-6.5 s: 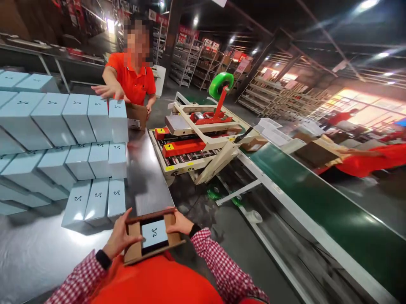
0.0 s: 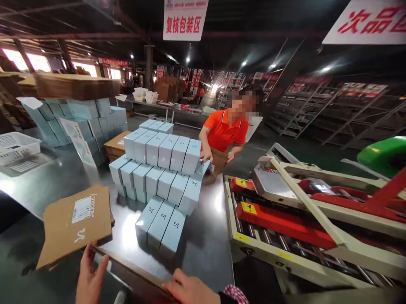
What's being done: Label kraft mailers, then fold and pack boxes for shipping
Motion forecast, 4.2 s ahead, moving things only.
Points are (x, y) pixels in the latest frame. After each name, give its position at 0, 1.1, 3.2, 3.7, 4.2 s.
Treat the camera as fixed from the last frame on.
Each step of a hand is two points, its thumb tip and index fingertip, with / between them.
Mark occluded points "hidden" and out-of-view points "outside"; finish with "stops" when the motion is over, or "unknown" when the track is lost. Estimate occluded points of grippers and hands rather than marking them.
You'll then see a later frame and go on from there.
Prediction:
kraft mailer box: (132, 274) outside hidden hidden outside
light blue product box: (191, 194) (191, 194) hidden hidden outside
left hand: (101, 255)/(87, 243) outside unknown
right hand: outside/(161, 291) outside/(174, 268) unknown

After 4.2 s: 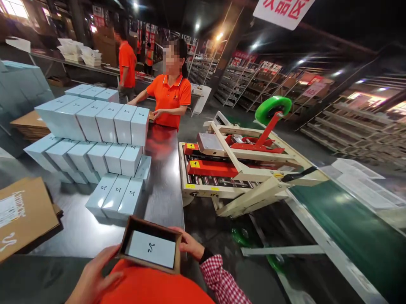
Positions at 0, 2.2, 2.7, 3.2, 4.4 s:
kraft mailer box: (151, 247) (189, 148) hidden hidden hidden
kraft mailer box: hidden outside (41, 225) (90, 235) (97, 251)
left hand: (121, 269)/(124, 245) (44, 218)/(51, 210) unknown
right hand: (180, 247)/(170, 229) (173, 159)/(175, 152) (85, 254)/(63, 221) (112, 228)/(114, 236) (114, 234)/(115, 221)

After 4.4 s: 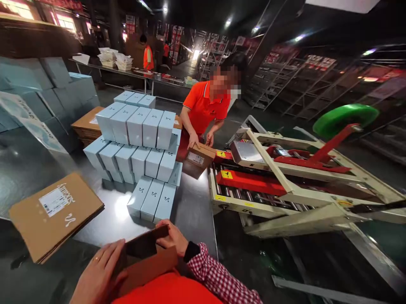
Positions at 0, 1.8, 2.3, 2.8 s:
kraft mailer box: (145, 258) hidden (190, 257) (185, 248)
light blue product box: (166, 203) (228, 221) (188, 259) (183, 252)
right hand: (157, 242)/(156, 229) (249, 234)/(231, 211) (221, 245)/(203, 226) (196, 246)/(196, 231)

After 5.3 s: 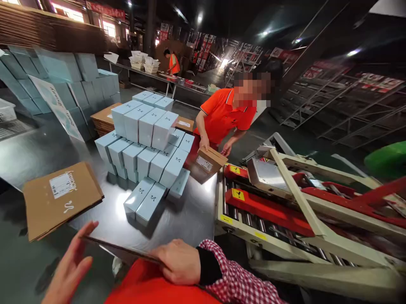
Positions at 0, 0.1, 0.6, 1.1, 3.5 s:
kraft mailer box: (124, 253) (141, 253) (169, 269) (179, 276) (186, 271)
light blue product box: (173, 167) (173, 167) (173, 167) (173, 167) (179, 268)
left hand: (101, 245)/(99, 224) (118, 236)/(108, 223) (141, 274)/(135, 252) outside (158, 245)/(158, 249)
right hand: (161, 270)/(148, 261) (171, 277)/(161, 264) (177, 239)/(173, 237) (200, 269)/(187, 241) (230, 269)/(203, 242)

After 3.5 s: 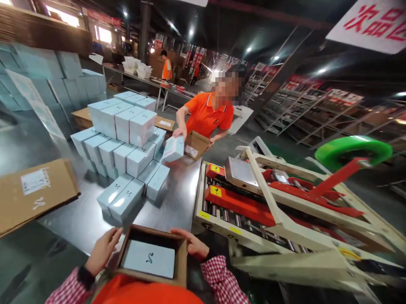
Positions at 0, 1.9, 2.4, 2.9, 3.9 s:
kraft mailer box: (151, 257) (210, 170) hidden hidden hidden
kraft mailer box: hidden hidden hidden (106, 257) (134, 276)
right hand: (190, 250)/(172, 231) (203, 169)/(206, 169) (130, 239)/(128, 201) (136, 273)/(123, 260) (162, 246)/(149, 237)

